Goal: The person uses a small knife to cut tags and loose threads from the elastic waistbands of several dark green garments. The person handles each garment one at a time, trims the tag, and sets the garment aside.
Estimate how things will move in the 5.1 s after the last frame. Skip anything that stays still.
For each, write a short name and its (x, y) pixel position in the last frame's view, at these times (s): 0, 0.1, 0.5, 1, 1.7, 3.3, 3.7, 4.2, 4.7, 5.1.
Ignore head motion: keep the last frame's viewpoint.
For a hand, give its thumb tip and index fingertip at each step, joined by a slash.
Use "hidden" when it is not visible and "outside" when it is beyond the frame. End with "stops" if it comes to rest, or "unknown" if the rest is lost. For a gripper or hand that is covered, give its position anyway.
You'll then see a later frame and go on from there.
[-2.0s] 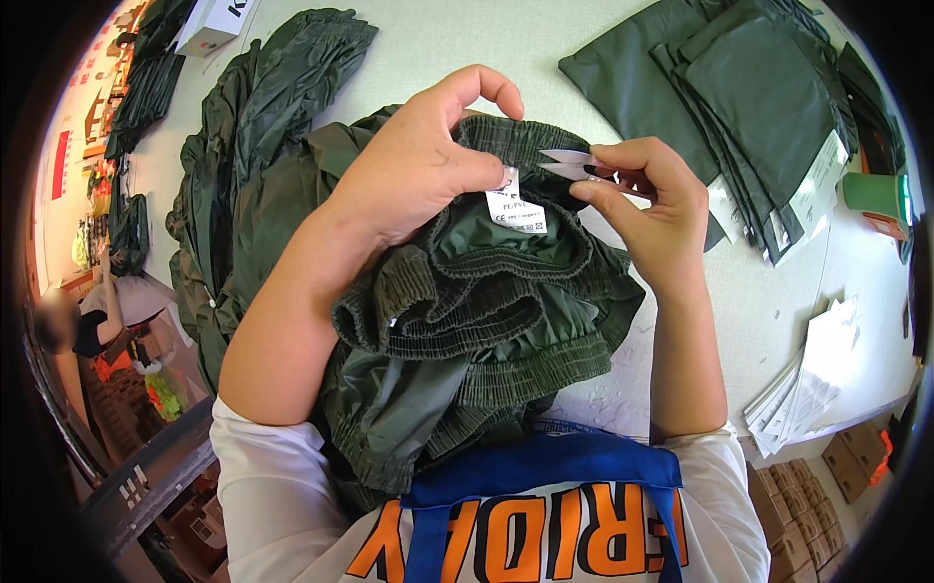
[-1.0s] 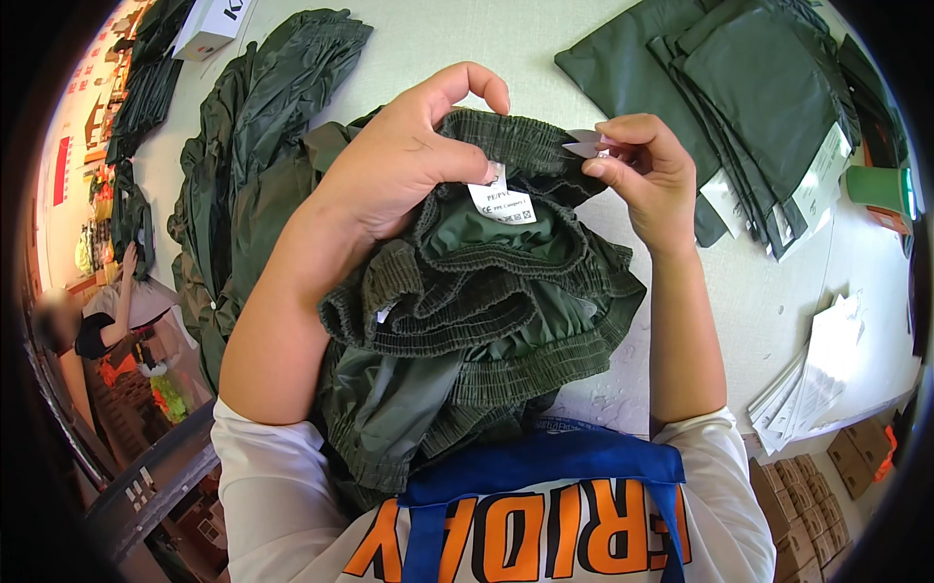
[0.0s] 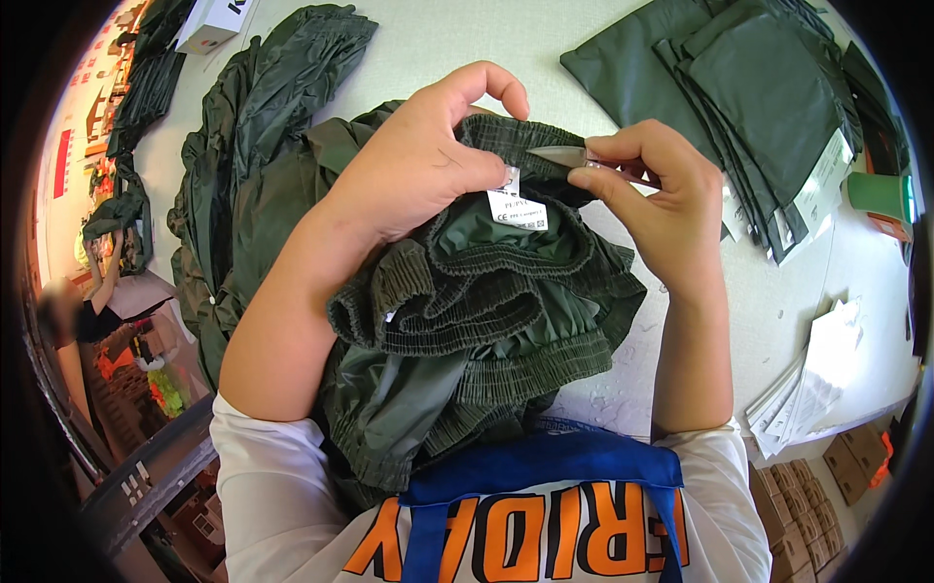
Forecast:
small metal thread snips: (581, 159) (605, 159) (589, 148) (624, 121) (708, 56) hidden (395, 519) (390, 502) (388, 492) (403, 515)
dark green elastic-waist pants: (485, 254) (485, 254) (479, 249) (427, 338) (366, 518) stops
dark green elastic-waist pants: (292, 90) (292, 90) (292, 90) (292, 90) (190, 111) (283, 394) (293, 387) (297, 379) stops
left hand: (501, 183)/(513, 127) (502, 180)/(513, 122) (499, 180)/(511, 120) (507, 327)/(537, 324) (196, 192)/(181, 132) (273, 507)/(262, 484) (264, 493)/(261, 484) (268, 487)/(262, 476) (279, 493)/(271, 486) (284, 493)/(272, 483)
right hand: (586, 178)/(603, 148) (595, 180)/(613, 153) (577, 169)/(591, 145) (559, 96)/(531, 100) outside (423, 574)/(406, 563) (418, 521)/(388, 535) (403, 500)/(380, 509) (404, 494)/(380, 499) (417, 512)/(394, 525)

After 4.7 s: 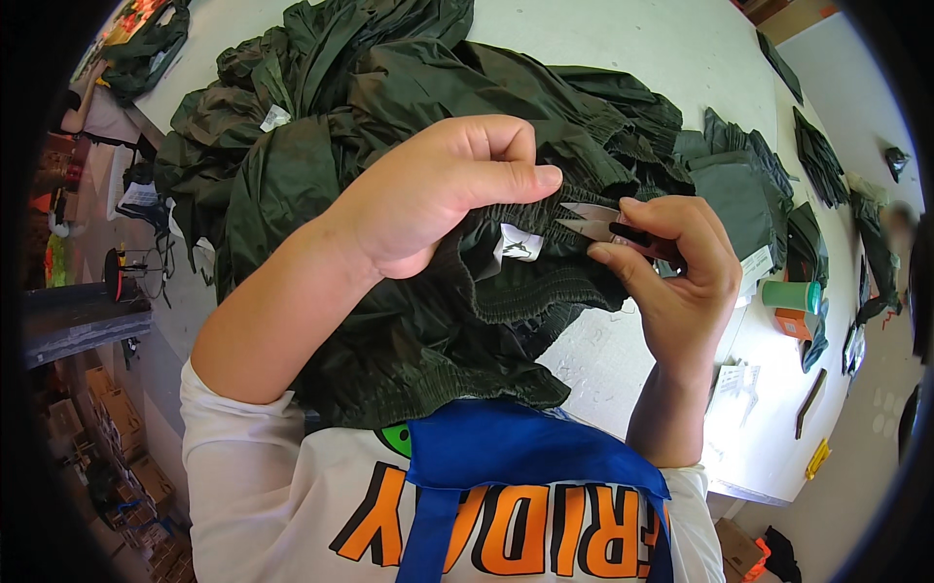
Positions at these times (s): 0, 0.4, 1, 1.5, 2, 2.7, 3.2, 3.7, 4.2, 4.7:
small metal thread snips: (610, 227) (632, 233) (645, 218) (620, 212) (646, 314) (627, 319) (671, 250) (593, 327) (602, 311) (560, 336)
dark green elastic-waist pants: (496, 163) (498, 165) (498, 164) (500, 167) (523, 174) (524, 177) (501, 183) (473, 200) stops
left hand: (562, 179)/(503, 190) (559, 183)/(501, 191) (559, 184)/(503, 193) (560, 191)/(505, 195) (542, 181)/(487, 194) (539, 187)/(480, 196) (520, 307)/(465, 273) (471, 333)/(473, 332) (474, 331)/(473, 356) (467, 334)/(461, 365)
right hand: (600, 247)/(630, 212) (619, 252)/(648, 219) (626, 239)/(654, 207) (614, 233)/(640, 201) (625, 341)/(651, 299) (613, 342)/(636, 308) (645, 285)/(676, 232) (525, 367)/(538, 289) (590, 340)/(609, 277) (553, 363)/(566, 319)

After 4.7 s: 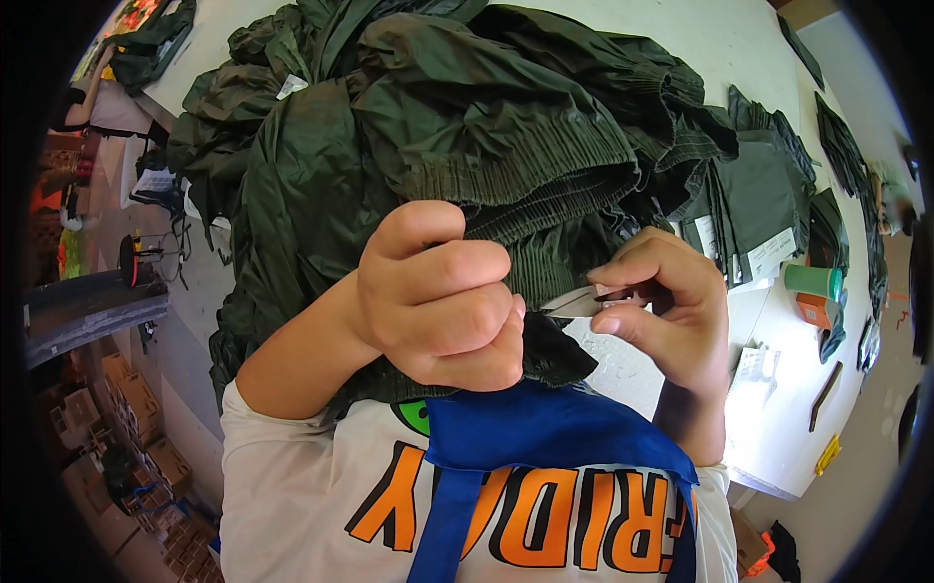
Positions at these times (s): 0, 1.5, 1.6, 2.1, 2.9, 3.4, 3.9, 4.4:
small metal thread snips: (595, 299) (601, 276) (600, 282) (598, 281) (564, 336) (587, 242) (603, 149) (610, 74)
dark green elastic-waist pants: (499, 157) (498, 159) (498, 167) (504, 165) (484, 163) (461, 172) (466, 199) (481, 227)
left hand: (498, 295)/(492, 327) (494, 301)/(492, 334) (499, 308)/(485, 340) (494, 308)/(488, 333) (426, 247)/(465, 191) (303, 252)/(248, 192) (478, 27)/(492, 16) (303, 86)/(307, 66)
right hand: (588, 327)/(602, 281) (595, 305)/(608, 267) (597, 309)/(606, 271) (589, 305)/(601, 272) (559, 291)/(576, 286) (673, 263)/(676, 273) (517, 149)/(479, 107) (567, 74)/(529, 57)

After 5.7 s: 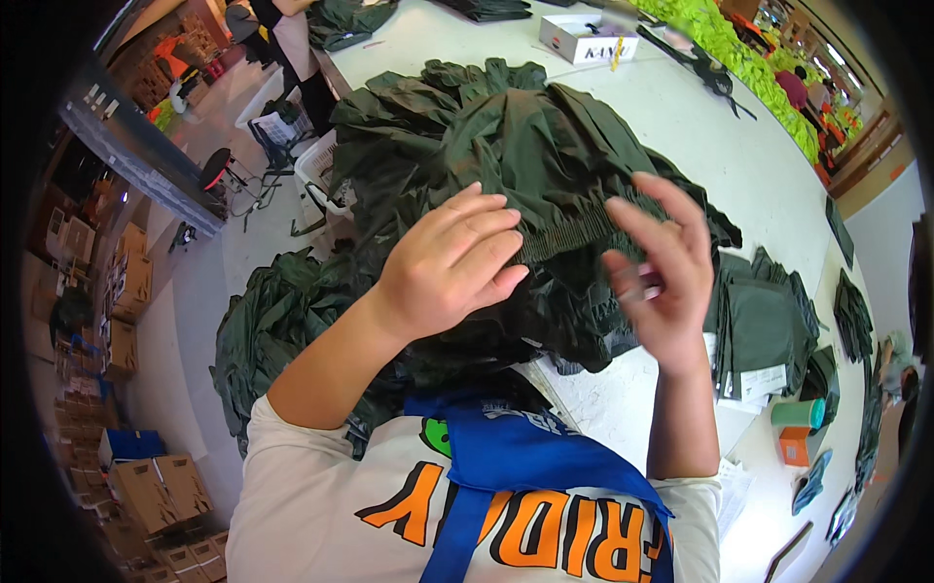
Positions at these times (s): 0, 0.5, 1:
small metal thread snips: (645, 283) (563, 277) (576, 221)
dark green elastic-waist pants: (540, 175) (499, 168) (514, 200)
left hand: (511, 266)/(515, 239) (512, 257)/(503, 250) (484, 255)/(460, 253)
right hand: (620, 260)/(616, 209) (542, 287)/(538, 252) (549, 237)/(553, 228)

